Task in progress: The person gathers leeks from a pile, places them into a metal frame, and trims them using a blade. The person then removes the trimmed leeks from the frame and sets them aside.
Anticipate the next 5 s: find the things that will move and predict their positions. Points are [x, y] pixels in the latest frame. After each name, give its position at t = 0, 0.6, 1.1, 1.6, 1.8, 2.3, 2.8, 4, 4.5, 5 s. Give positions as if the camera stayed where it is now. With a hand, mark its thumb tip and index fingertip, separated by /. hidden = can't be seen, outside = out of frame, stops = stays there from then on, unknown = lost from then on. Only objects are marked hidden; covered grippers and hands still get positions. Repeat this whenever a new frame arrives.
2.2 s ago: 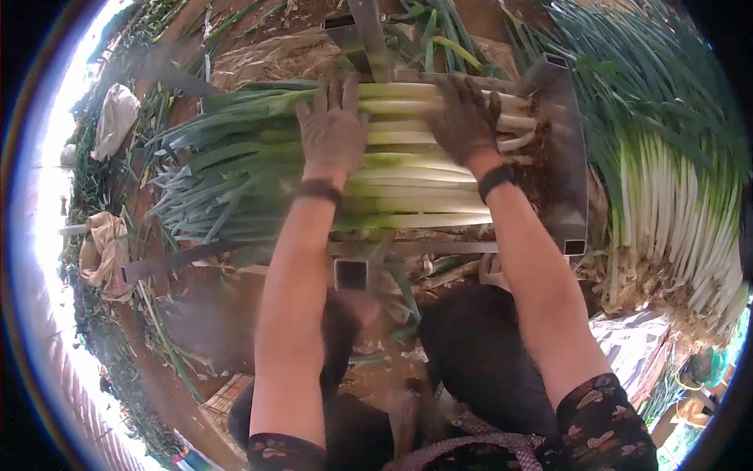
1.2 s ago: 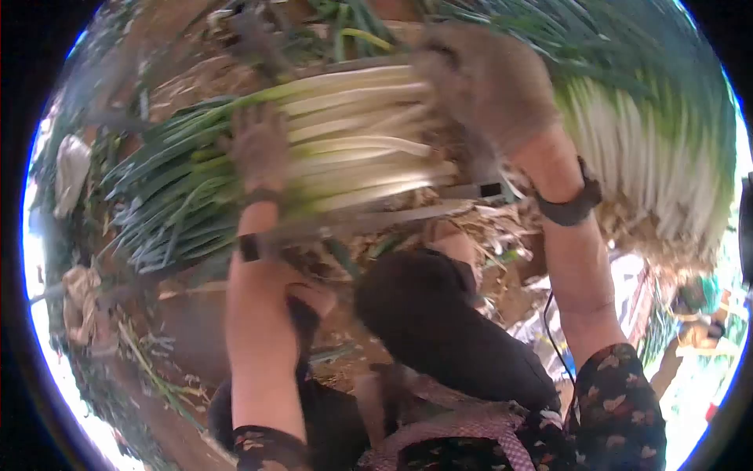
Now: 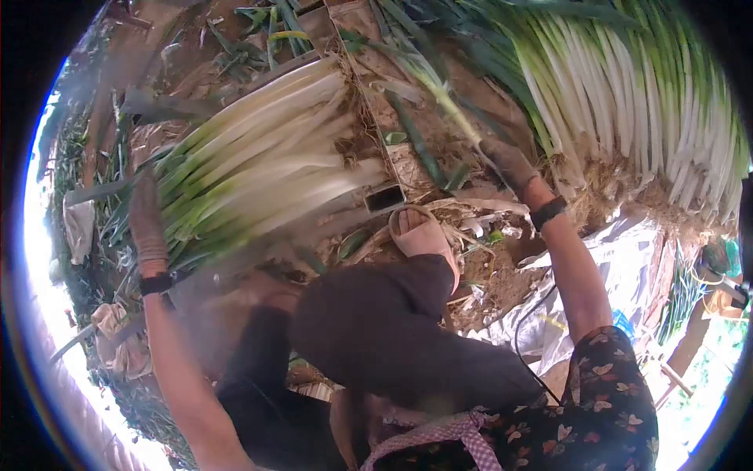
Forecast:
single leek: [441, 97] [493, 75] [93, 231] [156, 217] [190, 163] hidden hidden [201, 194] [190, 181] hidden
left hand: [152, 186]/[151, 163] [549, 144]/[533, 127] unknown
right hand: [476, 157]/[474, 153] [548, 293]/[531, 260] [370, 179]/[342, 125] [292, 142]/[288, 128] [286, 138]/[277, 124] [242, 192]/[235, 180] [248, 164]/[237, 154] [311, 109]/[304, 104] [299, 115]/[302, 101] [296, 138]/[290, 117]

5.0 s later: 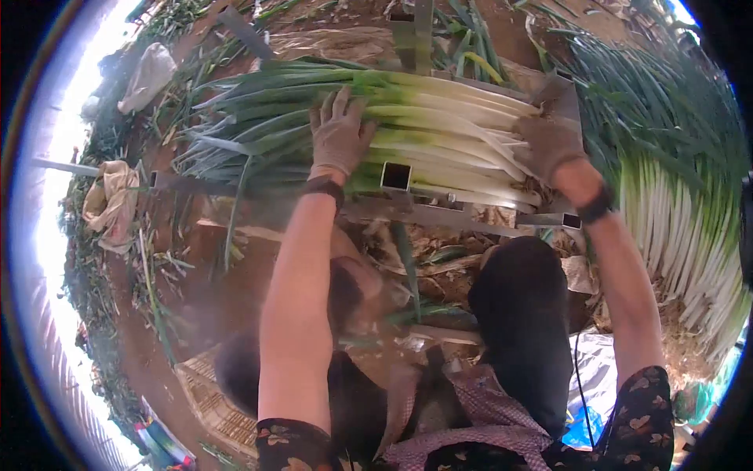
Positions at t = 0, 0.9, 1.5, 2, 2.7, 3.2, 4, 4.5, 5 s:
bunch of leeks: hidden hidden hidden hidden hidden [736, 256] [734, 258] [734, 260] [697, 290]
left hand: [368, 118]/[361, 97] [662, 106]/[683, 81] [678, 249]/[672, 235] [693, 254]/[686, 245] [685, 249]/[677, 243] [667, 268]/[669, 249] [652, 260]/[655, 253] [664, 265]/[667, 252] [674, 327]/[673, 314]
right hand: [523, 146]/[523, 130] [565, 372]/[563, 366] [663, 303]/[680, 294] [667, 258]/[690, 255] [670, 253]/[692, 248] [718, 274]/[731, 275] [712, 290]/[727, 287] [712, 295]/[718, 295] [631, 373]/[648, 357]

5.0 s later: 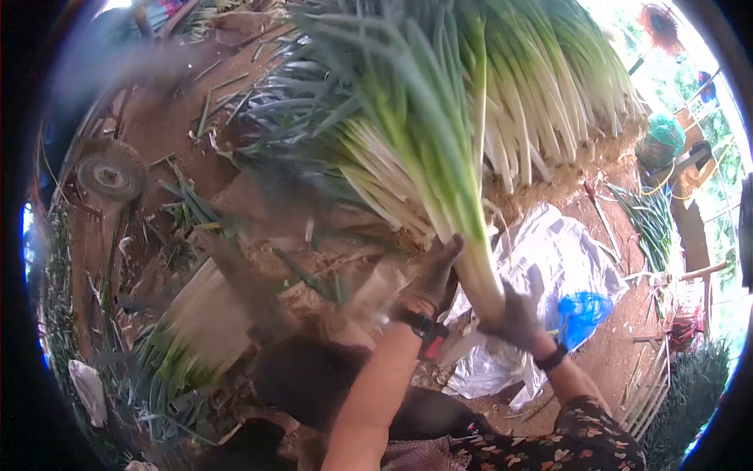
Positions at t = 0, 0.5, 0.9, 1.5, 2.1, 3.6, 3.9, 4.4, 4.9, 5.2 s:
bunch of leeks: [449, 183] [332, 240] [325, 249] [309, 245] [299, 249] [300, 244] [304, 249] [308, 244] stops
left hand: [460, 252]/[459, 231] [358, 252]/[382, 237] [340, 237]/[365, 228] [338, 246]/[370, 243] [321, 254]/[353, 241] [339, 257]/[359, 257] [347, 255]/[359, 255] [342, 254]/[355, 256] [335, 253]/[358, 256] [324, 259]/[357, 247]
right hand: [482, 321]/[496, 279] [438, 305]/[437, 252] [427, 283]/[420, 267] [382, 313]/[381, 277] [385, 327]/[379, 288] [366, 285]/[373, 272] [405, 317]/[418, 312] [409, 326]/[419, 320] [385, 308]/[397, 305] [362, 285]/[373, 277]

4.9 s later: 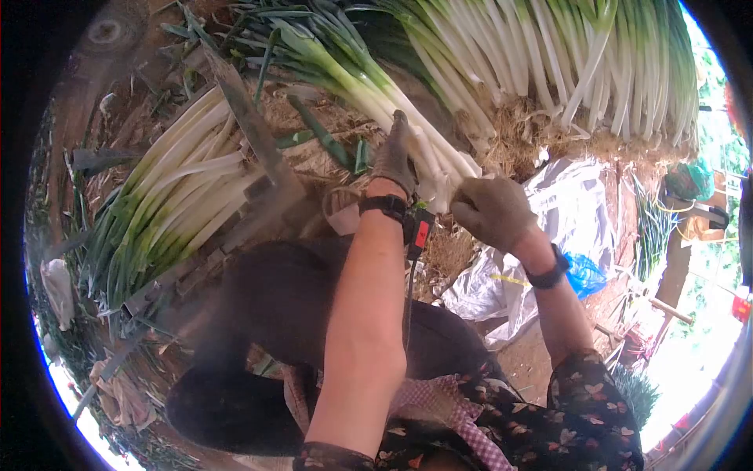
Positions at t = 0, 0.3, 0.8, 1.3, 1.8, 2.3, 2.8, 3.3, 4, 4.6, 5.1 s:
bunch of leeks: [365, 89] [364, 85] [362, 88] [366, 97] [358, 90] [357, 93] [361, 99] [355, 87] [357, 84] [398, 107] [47, 227]
single leek: hidden hidden hidden [380, 89] [375, 77] [387, 95] [592, 50] hidden hidden hidden hidden
left hand: [394, 109]/[411, 125] [375, 114]/[413, 114] [393, 113]/[413, 120] [407, 122]/[407, 120] [397, 113]/[412, 115] [369, 112]/[406, 115] [417, 148]/[404, 131] [391, 115]/[412, 123] [383, 114]/[411, 119] [357, 95]/[391, 82] unknown
right hand: [452, 195]/[464, 196] [420, 158]/[437, 153] [439, 157]/[446, 150] [508, 151]/[517, 131] [422, 161]/[441, 147] [469, 143]/[473, 133] [676, 164]/[672, 154] [544, 206]/[539, 190] [413, 187]/[436, 142] [496, 336]/[514, 272] [174, 346]/[91, 325]

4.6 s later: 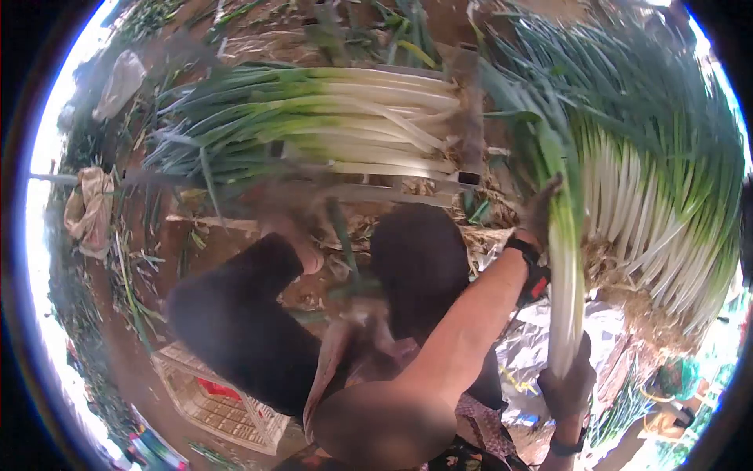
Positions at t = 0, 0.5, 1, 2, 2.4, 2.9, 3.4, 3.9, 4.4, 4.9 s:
bunch of leeks: [562, 200] outside [298, 147] [304, 138] [304, 145] stops
left hand: [555, 177]/[568, 183] [263, 16]/outside [274, 178]/[269, 172] [301, 130]/[291, 119] [297, 131]/[289, 115] [239, 181]/[230, 185] [180, 168]/[184, 164] [177, 145]/[156, 139] [216, 117]/[216, 96] [278, 147]/[269, 113]
right hand: [549, 373]/[579, 333] [452, 216]/[499, 130] [415, 172]/[409, 146] [426, 192]/[425, 193] [486, 281]/[490, 254] [367, 150]/[374, 123] [371, 147]/[372, 120] [367, 149]/[374, 120] [368, 144]/[370, 121] [384, 153]/[379, 137]

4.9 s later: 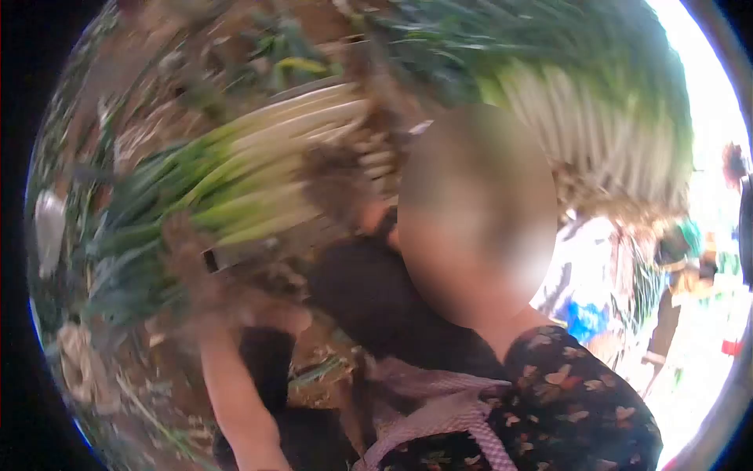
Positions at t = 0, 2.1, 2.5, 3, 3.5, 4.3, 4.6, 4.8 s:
bunch of leeks: hidden [567, 82] [556, 148] [559, 158] [497, 144] [470, 143] [471, 139] [458, 137]
left hand: [210, 236]/[184, 210] [540, 166]/[532, 153] [558, 153]/[555, 161] [561, 146]/[548, 140] [501, 140]/[501, 141] [506, 161]/[483, 163] [497, 164]/[470, 169] [482, 171]/[465, 182]
right hand: [315, 193]/[303, 178] [567, 152]/[567, 138] [557, 263]/[567, 226] [575, 263]/[595, 209] [577, 210]/[559, 197] [495, 228]/[498, 210] [508, 225]/[495, 220] [486, 225]/[475, 218]

